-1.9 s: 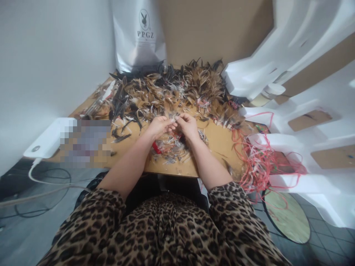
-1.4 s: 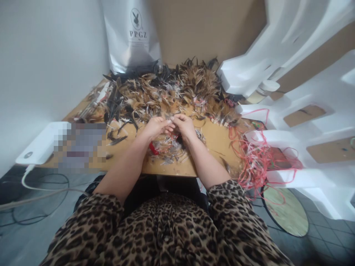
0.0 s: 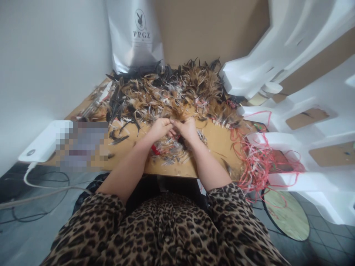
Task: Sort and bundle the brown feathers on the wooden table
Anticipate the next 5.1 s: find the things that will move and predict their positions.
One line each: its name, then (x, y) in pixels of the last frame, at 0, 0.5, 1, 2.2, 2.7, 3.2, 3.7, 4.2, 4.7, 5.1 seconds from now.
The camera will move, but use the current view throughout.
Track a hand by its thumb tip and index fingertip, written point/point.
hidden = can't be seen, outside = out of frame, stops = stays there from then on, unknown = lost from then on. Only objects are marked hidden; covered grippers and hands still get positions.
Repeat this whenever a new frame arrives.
brown feather bundle: (177, 115) (177, 114) (174, 112) (166, 109) (170, 111) (172, 110) (175, 113) (170, 117) (171, 122) (189, 118)
left hand: (175, 126)/(176, 128) (174, 125)/(174, 128) (175, 123)/(174, 128) (167, 116)/(167, 117) (169, 121)/(170, 121) (170, 120)/(171, 121) (175, 121)/(173, 126) (178, 127)/(174, 131) (181, 138)/(174, 141) (183, 129)/(180, 134)
right hand: (172, 120)/(172, 119) (172, 119)/(174, 122) (174, 118)/(179, 121) (180, 124)/(179, 123) (183, 112)/(184, 114) (187, 109)/(187, 111) (189, 107)/(190, 110) (176, 119)/(177, 121) (173, 122)/(174, 124) (183, 116)/(185, 116)

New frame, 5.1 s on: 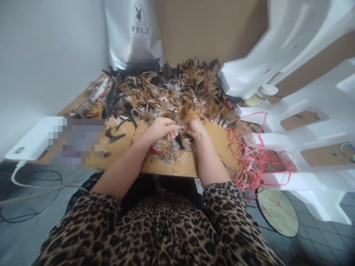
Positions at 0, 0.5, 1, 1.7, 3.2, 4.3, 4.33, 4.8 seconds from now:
brown feather bundle: (187, 117) (167, 121) (186, 131) (165, 119) (173, 113) (181, 114) (181, 114) (178, 114)
left hand: (181, 128)/(178, 134) (169, 123)/(171, 125) (180, 132)/(179, 137) (170, 127)/(171, 130) (175, 123)/(176, 124) (175, 124)/(174, 124) (175, 124)/(174, 125) (174, 121)/(173, 123)
right hand: (181, 115)/(183, 116) (168, 122)/(169, 123) (180, 117)/(182, 119) (168, 123)/(168, 125) (175, 116)/(178, 116) (175, 116)/(182, 122) (175, 116)/(182, 122) (174, 119)/(182, 123)

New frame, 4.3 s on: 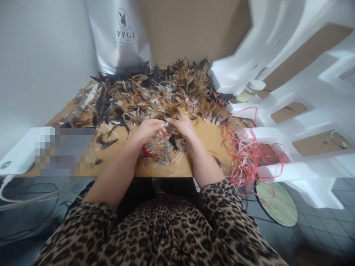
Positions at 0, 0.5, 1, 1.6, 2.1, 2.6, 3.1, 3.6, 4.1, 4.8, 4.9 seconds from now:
brown feather bundle: (172, 115) (169, 115) (169, 117) (165, 116) stops
right hand: (166, 118)/(174, 123) (165, 121)/(174, 124) (165, 122)/(173, 124) (164, 119)/(170, 125) (164, 118)/(170, 125) (164, 120)/(168, 124) (169, 129)/(166, 129) stops

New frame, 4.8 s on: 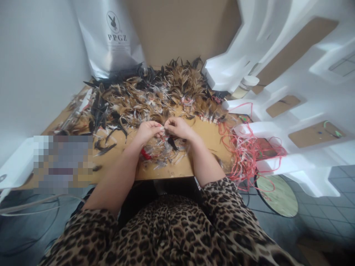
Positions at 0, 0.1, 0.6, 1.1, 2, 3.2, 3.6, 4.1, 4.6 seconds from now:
right hand: (167, 128)/(166, 129) (167, 127)/(166, 129) (165, 129)/(165, 131) (165, 126)/(164, 122) (166, 129)/(161, 127) (163, 127)/(161, 127) (164, 125)/(162, 127) (171, 120)/(169, 121) (168, 120)/(167, 122)

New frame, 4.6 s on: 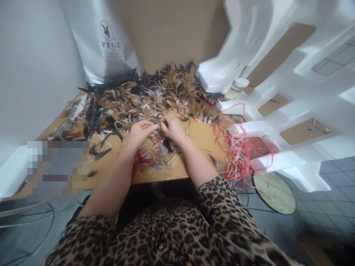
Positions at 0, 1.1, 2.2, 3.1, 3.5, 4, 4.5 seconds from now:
brown feather bundle: (158, 122) (155, 117) (156, 116) (156, 117) (155, 117) (156, 117) (153, 114)
right hand: (162, 123)/(161, 124) (156, 122)/(159, 125) (159, 122)/(160, 121) (161, 123)/(161, 119) (161, 117)/(162, 114) (161, 118)/(166, 124) (158, 120)/(158, 121)

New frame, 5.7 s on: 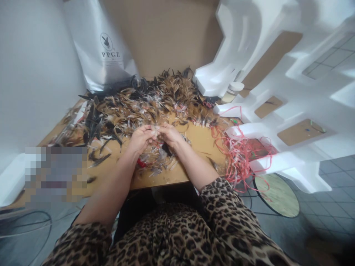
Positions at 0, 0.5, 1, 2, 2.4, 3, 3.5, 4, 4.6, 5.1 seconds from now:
brown feather bundle: (155, 122) (154, 121) (155, 121) (154, 123) (154, 123) (152, 125) (165, 118) (196, 110) (193, 110) (189, 112)
left hand: (156, 133)/(154, 129) (157, 132)/(155, 133) (157, 132)/(156, 131) (152, 128)/(150, 129) (153, 128)/(151, 128) (148, 127)/(147, 129) (143, 123)/(144, 125) stops
right hand: (155, 127)/(158, 130) (155, 126)/(159, 130) (156, 126)/(159, 129) (154, 127)/(159, 131) (156, 125)/(161, 129) (153, 128)/(159, 130) (166, 118)/(172, 122) (199, 113)/(199, 115) (194, 117)/(195, 115) (195, 115)/(194, 112)

